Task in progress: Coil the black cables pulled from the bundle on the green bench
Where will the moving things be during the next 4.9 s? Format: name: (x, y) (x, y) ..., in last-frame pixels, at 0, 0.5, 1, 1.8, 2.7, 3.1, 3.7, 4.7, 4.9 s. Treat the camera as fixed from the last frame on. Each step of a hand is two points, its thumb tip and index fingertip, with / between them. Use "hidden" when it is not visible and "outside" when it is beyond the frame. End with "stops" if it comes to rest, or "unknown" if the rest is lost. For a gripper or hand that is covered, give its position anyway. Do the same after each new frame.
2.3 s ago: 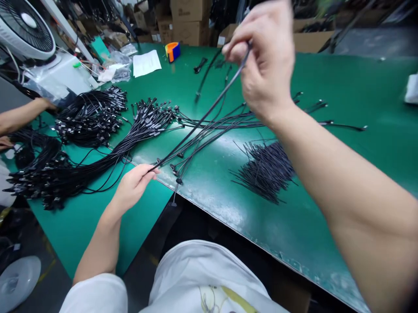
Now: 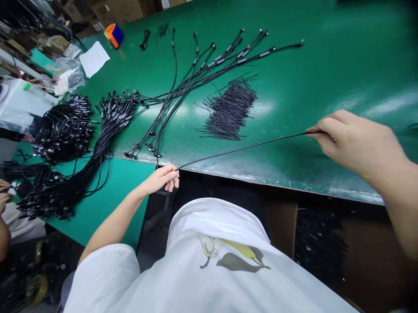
black cable with connectors: (261, 143) (232, 156) (237, 170) (196, 146) (221, 159) (217, 156) (226, 164) (233, 168) (236, 165)
left hand: (179, 172)/(177, 178) (223, 164)/(229, 168) (228, 169)/(231, 179) (180, 140)/(188, 136) (206, 151)/(208, 168) (199, 150)/(209, 168) (222, 164)/(222, 178) (232, 162)/(237, 178) (237, 170)/(237, 181)
right hand: (308, 134)/(309, 135) (240, 162)/(235, 162) (242, 156)/(243, 156) (253, 188)/(260, 192) (236, 135)/(226, 150) (246, 133)/(231, 153) (237, 141)/(226, 150) (256, 131)/(236, 153) (256, 129)/(237, 153)

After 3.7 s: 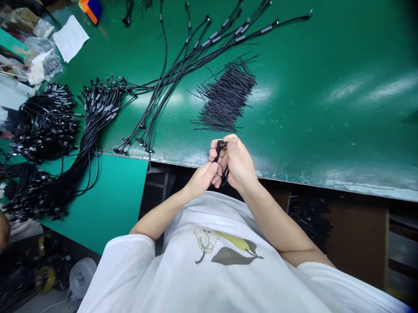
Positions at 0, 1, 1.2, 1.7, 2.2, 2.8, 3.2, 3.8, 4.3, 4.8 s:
black cable with connectors: (221, 160) (229, 165) (232, 162) (235, 160) (212, 141) (225, 144) (231, 148) (225, 165) (229, 164) (222, 152)
black twist tie: hidden hidden hidden hidden (252, 101) (220, 152) hidden hidden hidden hidden
left hand: (218, 160)/(218, 173) (228, 159)/(233, 174) (234, 167)/(233, 176) (239, 168)/(230, 173) (216, 146)/(213, 157) (228, 147)/(234, 145) (226, 161)/(232, 149) (230, 174)/(223, 173) (223, 170)/(230, 168) (219, 156)/(226, 154)
right hand: (234, 135)/(222, 144) (255, 124)/(233, 148) (255, 121)/(233, 148) (252, 118)/(238, 140) (245, 103)/(250, 108) (231, 158)/(233, 164) (223, 165)/(223, 167) (228, 175)/(227, 172) (223, 175)/(230, 177) (223, 154)/(227, 163)

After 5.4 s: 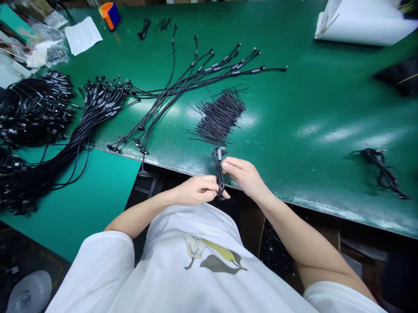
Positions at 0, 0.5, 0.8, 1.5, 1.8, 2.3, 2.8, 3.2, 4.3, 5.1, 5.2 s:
black cable with connectors: (219, 172) (220, 171) (216, 168) (213, 159) (211, 159) (217, 158) (300, 153) (369, 158) hidden hidden hidden
black cable with connectors: hidden hidden hidden hidden hidden hidden hidden hidden (151, 83) (197, 158) (198, 157)
black twist tie: (219, 176) (219, 174) (216, 170) (216, 159) (215, 159) (217, 159) hidden hidden hidden hidden hidden
left hand: (216, 191)/(221, 197) (219, 181)/(214, 192) (221, 175)/(224, 159) (205, 157)/(208, 146) (205, 152)/(202, 159) (214, 155)/(211, 166) (158, 142)/(151, 134) (150, 142)/(149, 144) (146, 145)/(157, 144) (173, 154)/(179, 161) (175, 158)/(181, 166)
right hand: (219, 167)/(223, 178) (221, 166)/(225, 177) (219, 167)/(216, 170) (224, 166)/(217, 158) (225, 165)/(214, 155) (217, 164)/(215, 158) (303, 158)/(303, 155) (355, 155)/(372, 157) (231, 158)/(219, 151) (260, 151)/(254, 148) (275, 144)/(269, 139)

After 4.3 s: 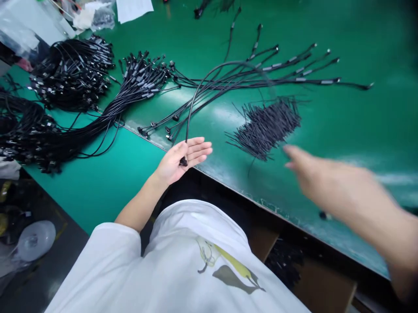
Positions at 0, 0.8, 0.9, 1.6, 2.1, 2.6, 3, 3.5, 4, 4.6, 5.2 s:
black cable with connectors: (219, 68) (240, 167) (242, 166) (231, 161) (257, 179) (253, 187) (259, 191) (257, 196) (257, 192) (247, 162) (241, 185)
left hand: (188, 139)/(200, 140) (214, 155)/(223, 167) (220, 162)/(224, 172) (222, 156)/(227, 151) (258, 190)/(246, 194) (247, 187)/(232, 197) (253, 205)/(248, 202) (262, 197)/(251, 200) (260, 188)/(257, 204) (250, 162)/(244, 174) (241, 181)/(245, 186)
right hand: (285, 179)/(268, 165) (325, 180)/(310, 172) (348, 176)/(334, 166) (288, 215)/(273, 208) (260, 184)/(256, 173) (285, 176)/(259, 173) (281, 175)/(256, 181) (292, 175)/(263, 178) (291, 171)/(260, 184) (280, 154)/(278, 155) (252, 185)/(245, 184)

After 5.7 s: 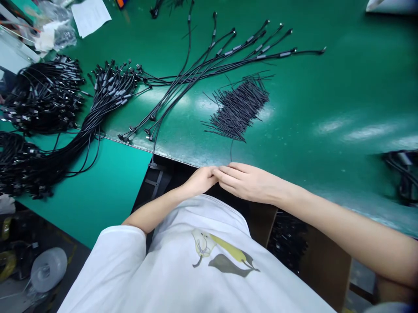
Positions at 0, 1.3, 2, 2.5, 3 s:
black cable with connectors: (216, 178) (222, 171) (230, 157) stops
left hand: (218, 177)/(223, 182) (221, 164)/(231, 164) (222, 168)/(227, 177) (229, 179)/(232, 187) (236, 171)/(239, 152)
right hand: (223, 182)/(223, 182) (231, 168)/(231, 173) (232, 157)/(233, 168) (233, 164)/(238, 175) (230, 167)/(231, 177)

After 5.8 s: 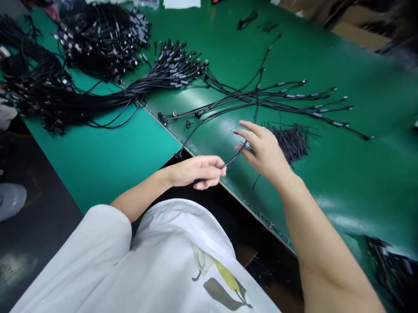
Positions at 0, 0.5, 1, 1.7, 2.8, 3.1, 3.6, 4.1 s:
black cable with connectors: (251, 130) (203, 105) (253, 186) (241, 181) (241, 195) (246, 209) (249, 208) (238, 179)
left hand: (225, 174)/(220, 175) (188, 141)/(192, 143) (236, 178)/(233, 189) (245, 167)/(244, 171) (238, 220)/(227, 209) (249, 226)/(235, 225) (259, 218)/(249, 225) (243, 181)/(241, 187)
right hand: (238, 144)/(235, 137) (303, 145)/(302, 149) (304, 196)/(295, 190) (262, 232)/(250, 226) (254, 190)/(249, 187) (262, 191)/(248, 190) (264, 189)/(253, 192) (232, 203)/(237, 194)

